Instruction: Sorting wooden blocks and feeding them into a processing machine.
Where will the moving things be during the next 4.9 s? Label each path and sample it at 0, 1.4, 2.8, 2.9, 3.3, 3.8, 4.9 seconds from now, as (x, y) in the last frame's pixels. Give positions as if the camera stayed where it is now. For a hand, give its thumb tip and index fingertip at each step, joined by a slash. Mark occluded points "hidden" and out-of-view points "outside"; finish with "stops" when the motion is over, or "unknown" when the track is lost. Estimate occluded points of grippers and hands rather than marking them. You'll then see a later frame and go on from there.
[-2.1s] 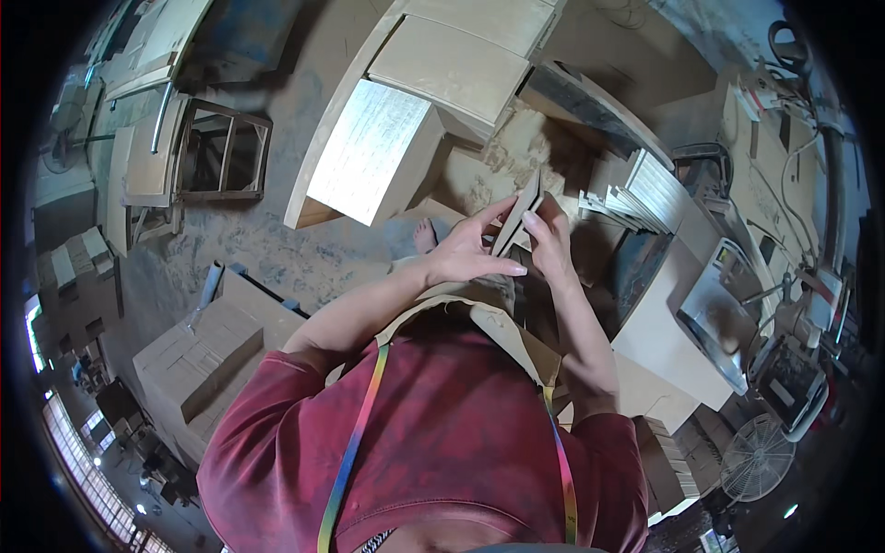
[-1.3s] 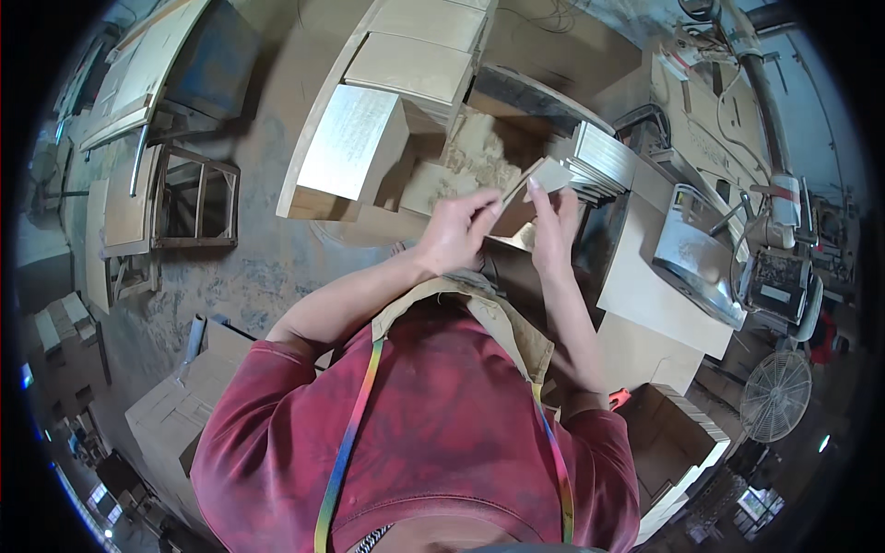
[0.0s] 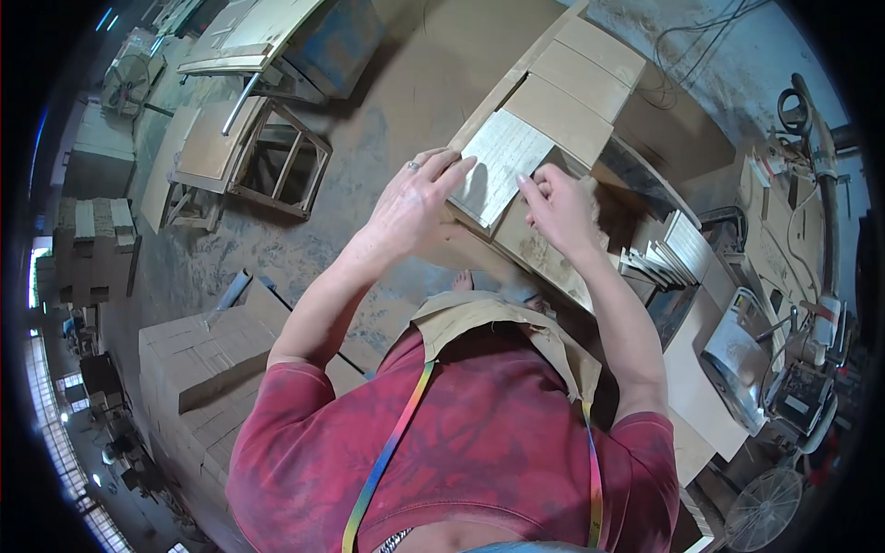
stack of pale wooden boards: (680, 247) (626, 241) (609, 260) (607, 272) (635, 331) (645, 336) (664, 350)
left hand: (462, 207)/(465, 159) (626, 227)/(582, 213) (589, 248)/(575, 219) (595, 263)/(590, 232) (600, 319)/(622, 267) (586, 324)/(671, 276) (601, 299)/(637, 258)
right hand: (524, 180)/(535, 197) (642, 272)/(627, 266) (625, 288)/(611, 273) (622, 302)/(611, 285) (593, 369)/(615, 347) (582, 369)/(662, 380) (582, 418)/(638, 376)

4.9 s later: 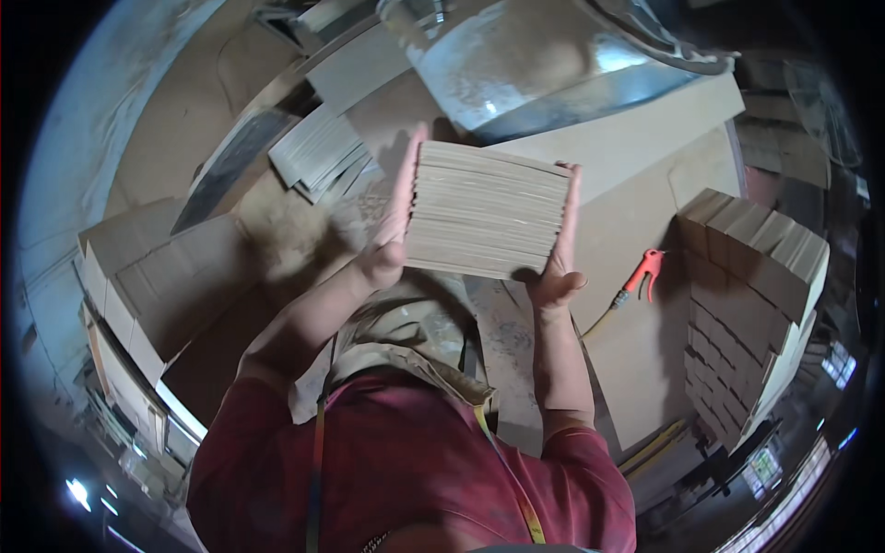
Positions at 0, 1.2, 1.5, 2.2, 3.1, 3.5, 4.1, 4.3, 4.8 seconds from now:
stack of pale wooden boards: (487, 210) (474, 192) (474, 194) (459, 200) (502, 182) (394, 277) (376, 231) (353, 252) (341, 274)
left hand: (394, 266)/(409, 133) (381, 176)/(441, 124) (402, 206)/(421, 114) (436, 231)/(457, 116) (481, 180)/(485, 103) (362, 209)/(396, 197) (401, 255)/(426, 245) (414, 242)/(424, 234) (392, 260)/(397, 247)
right hand: (538, 305)/(556, 177) (600, 195)/(580, 147) (603, 201)/(575, 148) (544, 227)/(589, 157) (646, 220)/(607, 147) (480, 208)/(486, 159) (435, 200)/(432, 192) (419, 224)/(425, 212) (381, 226)/(385, 220)

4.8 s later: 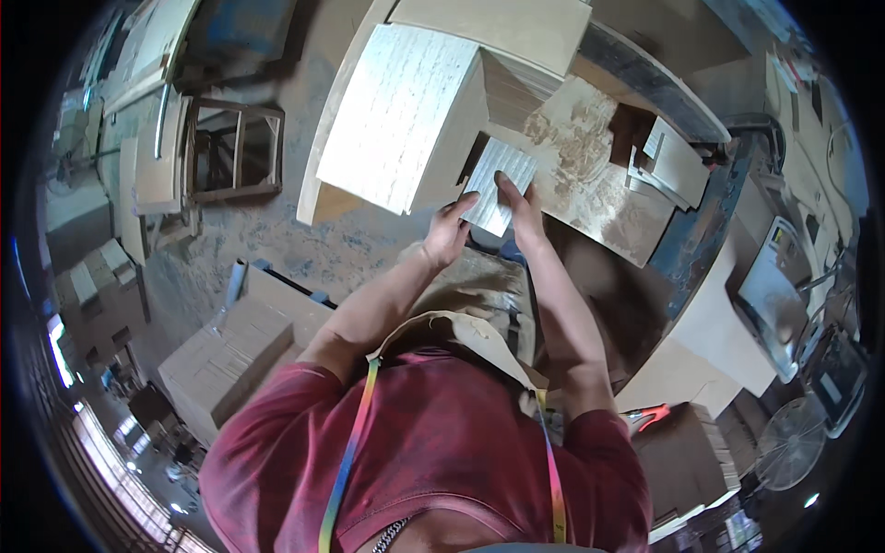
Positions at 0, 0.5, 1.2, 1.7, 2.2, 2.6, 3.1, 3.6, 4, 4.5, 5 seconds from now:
stack of pale wooden boards: (498, 184) (499, 151) (524, 139) stops
stack of pale wooden boards: (671, 163) (671, 163) (671, 163) (622, 156) (595, 157) (578, 176) (690, 247) (702, 296) (696, 288) (689, 293) (677, 288)
left hand: (471, 202)/(479, 197) (434, 174)/(452, 165) (513, 218)/(496, 193) (580, 149)/(529, 118) (553, 165)/(527, 136) (545, 173)/(526, 149) (617, 198)/(612, 116) (623, 259)/(696, 219) (644, 264)/(681, 194) (647, 284)/(683, 216) (645, 290)/(685, 220)
right hand: (505, 176)/(505, 174) (468, 156)/(476, 156) (633, 207)/(638, 223) (605, 188)/(621, 203) (597, 181)/(584, 174) (590, 195)/(577, 190) (627, 277)/(670, 253) (631, 311)/(694, 314) (605, 279)/(690, 294) (604, 292)/(677, 312) (602, 293)/(646, 289)

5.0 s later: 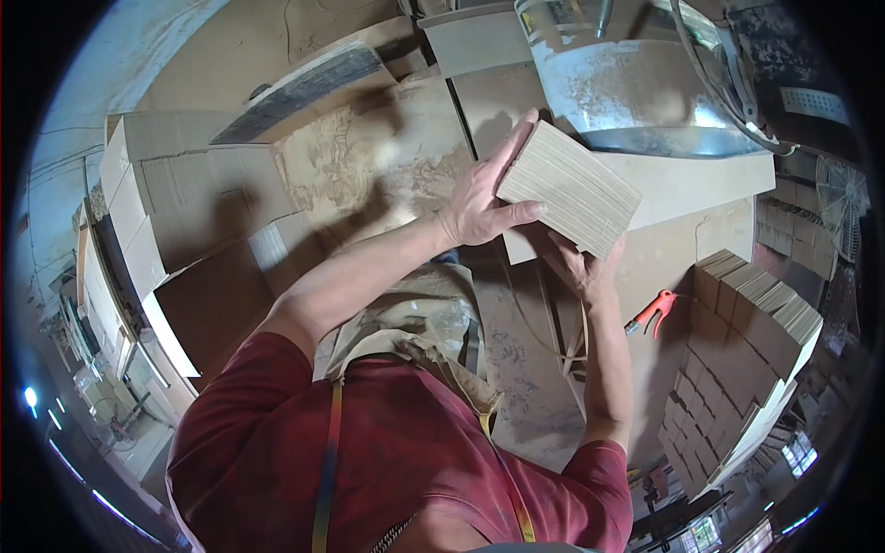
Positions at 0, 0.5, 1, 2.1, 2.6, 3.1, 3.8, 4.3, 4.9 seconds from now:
stack of pale wooden boards: (570, 188) (606, 187) (588, 187) (374, 222) (370, 231) (394, 222) hidden hidden hidden
left hand: (545, 217)/(531, 117) (581, 209)/(559, 120) (569, 204)/(526, 134) (373, 258)/(381, 246) (371, 268)/(375, 256) (237, 332)/(246, 310) (284, 171)/(299, 154) (233, 240)/(253, 220) (203, 239)/(225, 211)
right hand: (548, 237)/(580, 199) (587, 241)/(600, 214) (596, 236)/(628, 194) (364, 200)/(372, 203) (348, 227)/(364, 214) (405, 106)/(395, 114) (391, 88)/(358, 114) (343, 107)/(322, 128) (336, 130)/(338, 147)

